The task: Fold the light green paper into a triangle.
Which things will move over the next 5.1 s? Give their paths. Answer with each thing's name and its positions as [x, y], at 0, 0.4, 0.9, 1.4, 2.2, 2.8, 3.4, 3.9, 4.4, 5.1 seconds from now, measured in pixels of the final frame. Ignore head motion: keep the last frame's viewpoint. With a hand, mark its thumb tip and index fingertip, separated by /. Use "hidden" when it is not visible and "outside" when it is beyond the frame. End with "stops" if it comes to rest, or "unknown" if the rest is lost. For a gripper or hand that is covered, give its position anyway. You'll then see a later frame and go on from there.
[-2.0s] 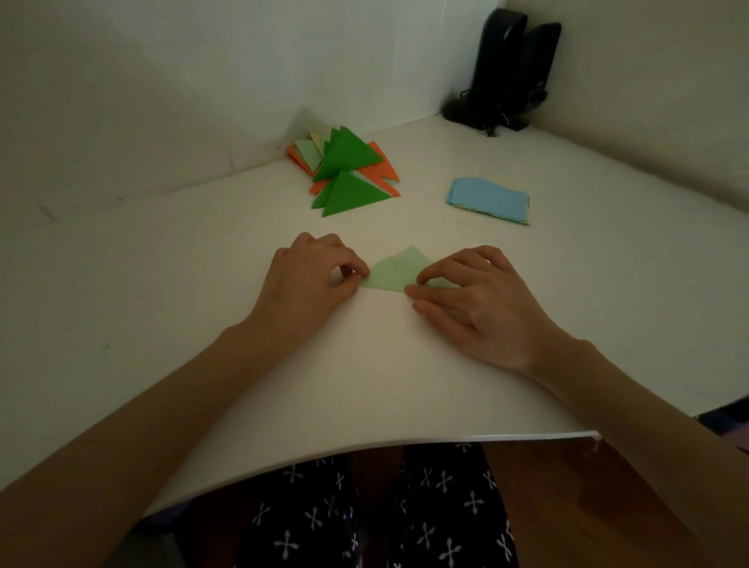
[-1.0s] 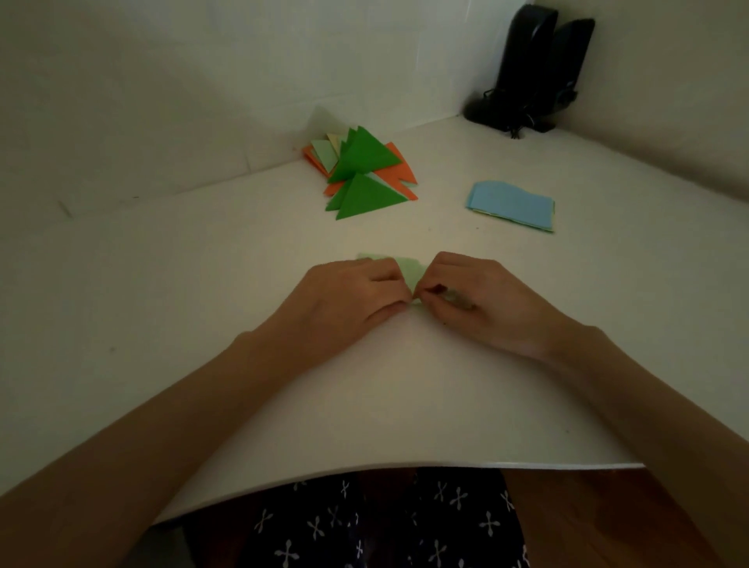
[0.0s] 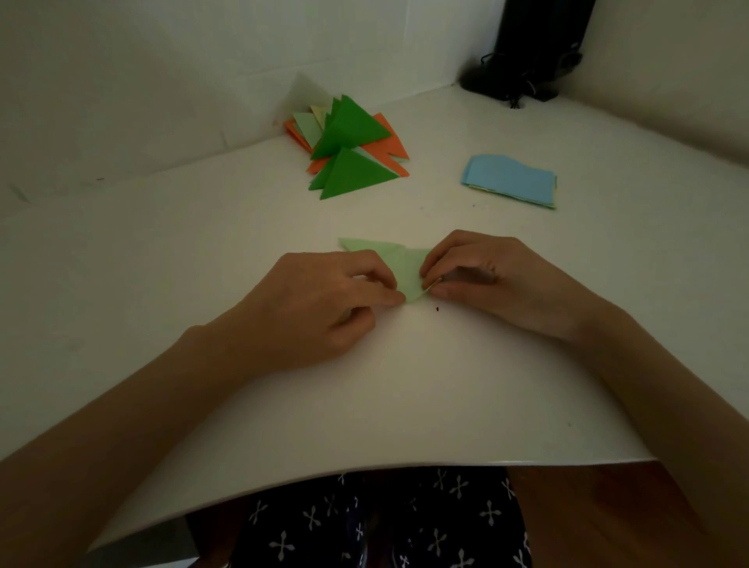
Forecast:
left hand: [370, 299]/[400, 299] [366, 305]/[399, 307] [369, 309]/[400, 311] [371, 306]/[407, 302] [402, 298]/[384, 286] [385, 280]/[375, 277] [383, 275]/[383, 277] [377, 278]/[385, 274] [346, 302]/[361, 300] [388, 279]/[370, 276]
right hand: [428, 289]/[421, 285] [418, 267]/[422, 272] [411, 269]/[422, 276] [406, 268]/[420, 268] [422, 273]/[415, 271] [405, 270]/[408, 278] [409, 259]/[411, 229] [408, 273]/[400, 266] [425, 265]/[411, 265] [412, 249]/[404, 240]

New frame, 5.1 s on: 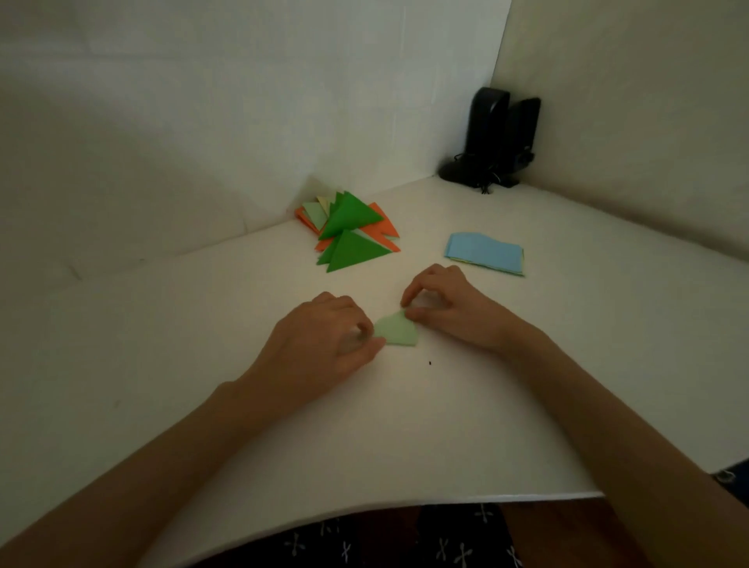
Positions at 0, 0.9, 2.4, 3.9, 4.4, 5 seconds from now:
light green folded paper: [398, 329] [397, 327] [368, 284] [382, 298] [383, 321] [382, 321]
left hand: [387, 338]/[371, 336] [378, 339]/[386, 326] [347, 295]/[355, 305] [365, 304]/[368, 309] [362, 316]/[363, 316] [359, 347]/[368, 345]
right hand: [405, 312]/[398, 305] [416, 287]/[417, 284] [376, 323]/[364, 305] [392, 292]/[402, 275] [391, 309]/[392, 298] [379, 317]/[405, 315]

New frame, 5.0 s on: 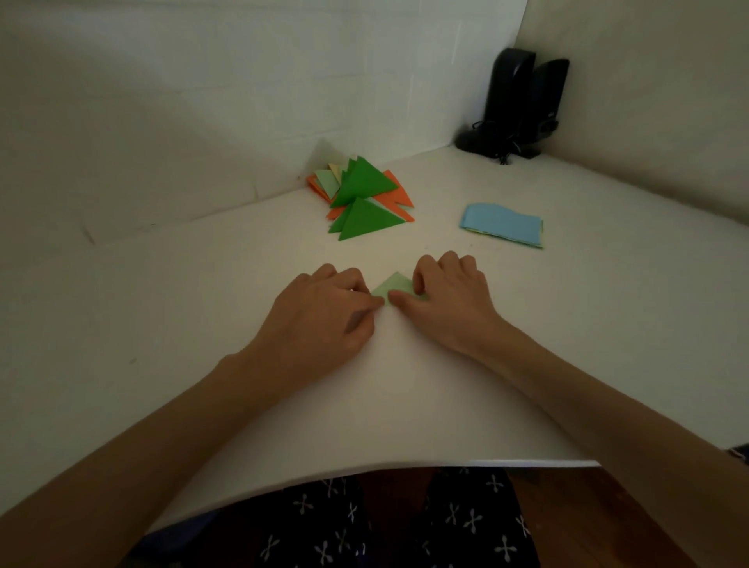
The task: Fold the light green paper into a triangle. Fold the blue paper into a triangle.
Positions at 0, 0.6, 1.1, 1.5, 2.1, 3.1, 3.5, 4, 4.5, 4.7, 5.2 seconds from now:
light green folded paper: [396, 287] [398, 292] [393, 294] [390, 295] [381, 230] [371, 214] stops
blue paper sheet: [502, 224] [502, 224] [502, 224] [502, 224] [496, 218] [438, 263] [479, 233] [401, 278] [401, 281] [404, 285] [408, 284]
yellow paper sheet: hidden hidden hidden hidden hidden [463, 243] [496, 218] [496, 232] stops
dark green paper sheet: hidden hidden hidden hidden hidden [510, 256] [479, 246] [529, 252] stops
blue paper sheet: hidden hidden hidden hidden hidden [491, 236] [511, 214] [521, 221] stops
left hand: [372, 313]/[380, 313] [376, 326]/[380, 315] [355, 334]/[366, 319] [348, 335]/[367, 319] [376, 249]/[360, 252] [403, 295]/[389, 254] [406, 285]/[401, 260] [379, 303]/[372, 310] [373, 285]/[363, 265] [368, 294]/[371, 284] [382, 290]/[373, 270]
right hand: [392, 285]/[418, 283] [435, 313]/[403, 305] [405, 297]/[396, 298] [386, 264]/[407, 253] [495, 237]/[509, 207] [454, 288]/[447, 283] [489, 239]/[481, 242] [419, 298]/[410, 295] [414, 278]/[418, 290] [416, 281]/[421, 299] [418, 277]/[424, 297]

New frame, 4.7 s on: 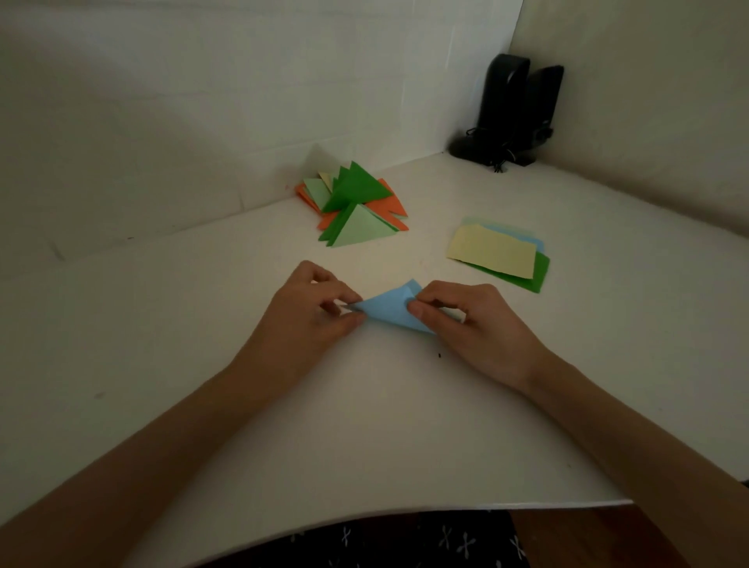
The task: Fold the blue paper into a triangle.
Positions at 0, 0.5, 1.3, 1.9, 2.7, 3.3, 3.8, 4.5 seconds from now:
blue paper sheet: [398, 308] [403, 308] [412, 289] [421, 298] [422, 291] [424, 293] [433, 306] [433, 324]
left hand: [360, 314]/[363, 303] [374, 312]/[364, 289] [381, 305]/[374, 284] [382, 302]/[386, 284] [380, 300]/[378, 278] [369, 287]/[377, 290] [352, 281]/[345, 293] [398, 355]/[404, 352]
right hand: [410, 302]/[416, 320] [413, 297]/[419, 318] [405, 302]/[427, 243] [416, 286]/[429, 279] [426, 275]/[426, 269] [426, 271]/[430, 271] [434, 288]/[441, 296] [425, 327]/[454, 290]

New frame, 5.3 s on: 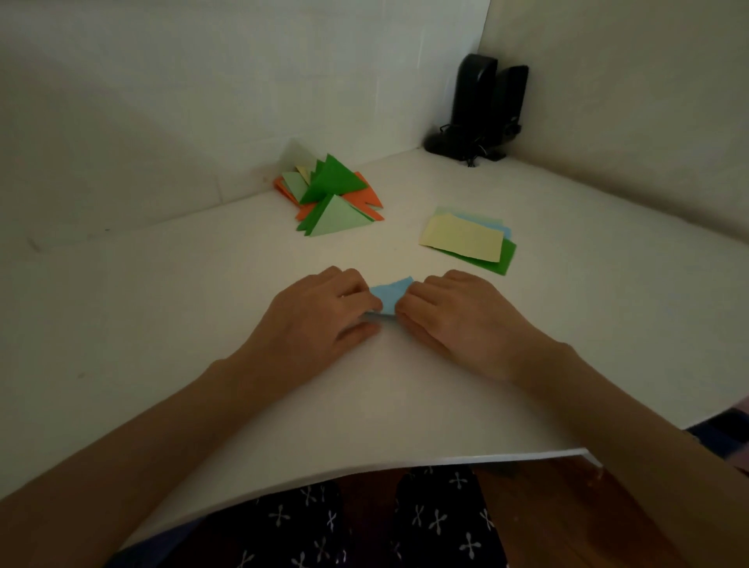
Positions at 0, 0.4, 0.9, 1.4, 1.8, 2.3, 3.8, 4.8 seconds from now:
blue paper sheet: [391, 297] [386, 298] [382, 302] [379, 298] [377, 299] [376, 296] [381, 296] [384, 307]
left hand: [376, 318]/[371, 309] [364, 305]/[363, 309] [371, 337]/[377, 343] [368, 342]/[383, 340] [352, 344]/[378, 343] [354, 340]/[388, 334] [377, 322]/[367, 327] [361, 313]/[355, 307]
right hand: [407, 307]/[414, 314] [404, 318]/[398, 310] [407, 322]/[403, 321] [394, 313]/[396, 323] [386, 309]/[400, 319] [385, 317]/[400, 316] [382, 330]/[381, 318] [362, 312]/[370, 297]

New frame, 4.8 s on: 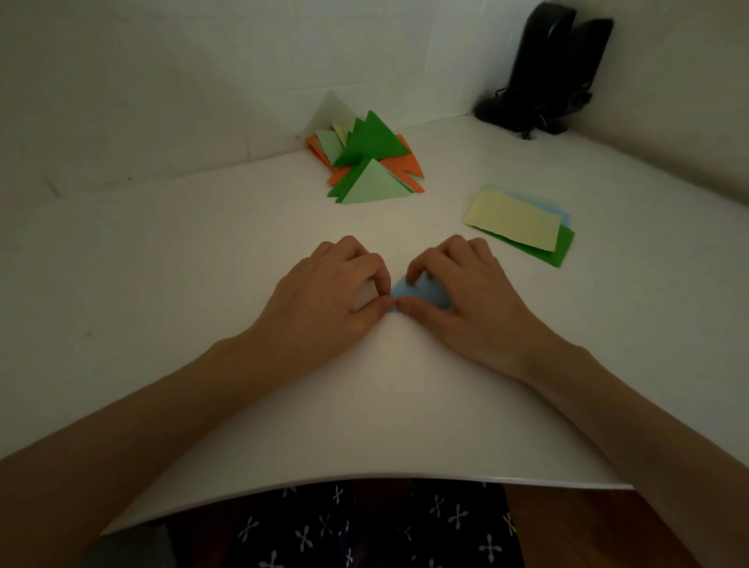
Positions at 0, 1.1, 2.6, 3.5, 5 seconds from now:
blue paper sheet: [419, 292] [424, 313] [418, 280] [411, 274] [418, 284]
left hand: [392, 295]/[386, 289] [376, 309]/[392, 310] [403, 297]/[385, 299] [412, 313]/[400, 285] [373, 312]/[387, 306]
right hand: [394, 295]/[404, 278] [427, 321]/[416, 284] [430, 290]/[429, 294] [419, 294]/[426, 296] [448, 277]/[456, 260]

